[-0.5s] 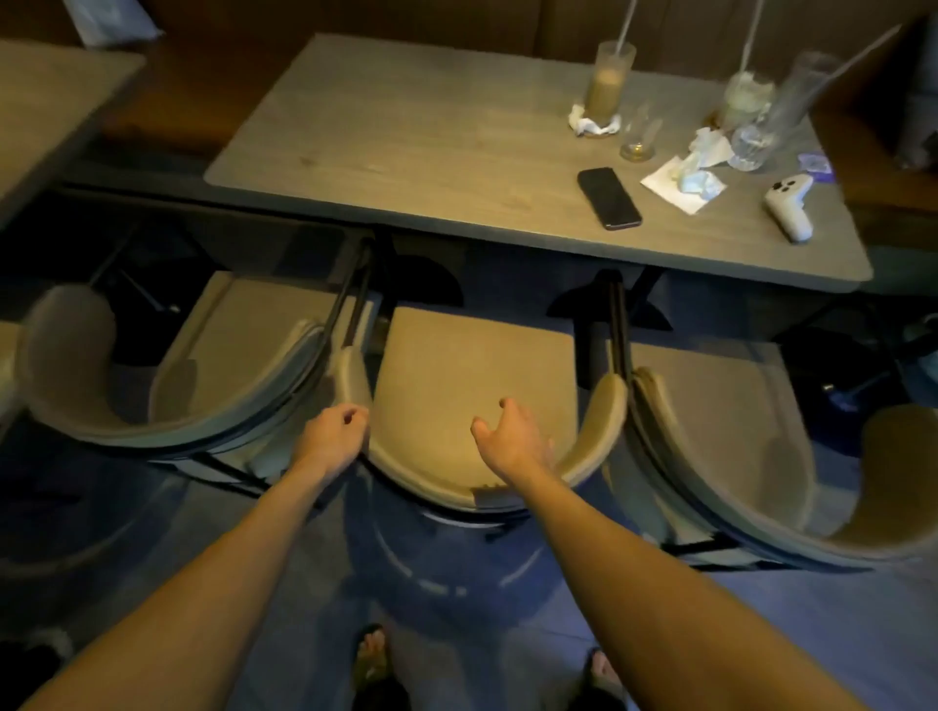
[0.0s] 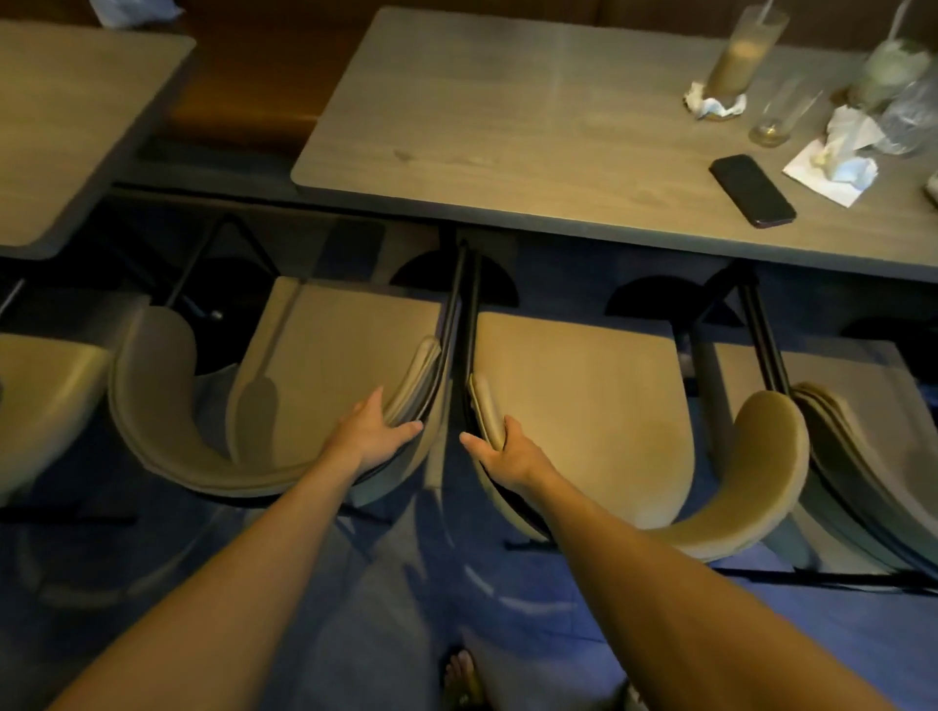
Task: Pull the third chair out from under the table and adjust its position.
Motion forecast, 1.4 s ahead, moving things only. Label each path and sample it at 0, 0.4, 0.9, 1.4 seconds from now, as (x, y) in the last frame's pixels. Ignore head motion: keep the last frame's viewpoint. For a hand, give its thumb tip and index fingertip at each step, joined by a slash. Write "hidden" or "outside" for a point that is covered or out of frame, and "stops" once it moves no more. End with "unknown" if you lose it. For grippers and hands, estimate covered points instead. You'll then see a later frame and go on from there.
beige chair with curved backrest: (300, 388) (303, 391) (308, 402) (314, 412)
left hand: (420, 422)/(377, 387) (416, 403)/(399, 378) (425, 413)/(410, 388) (435, 418)/(415, 391)

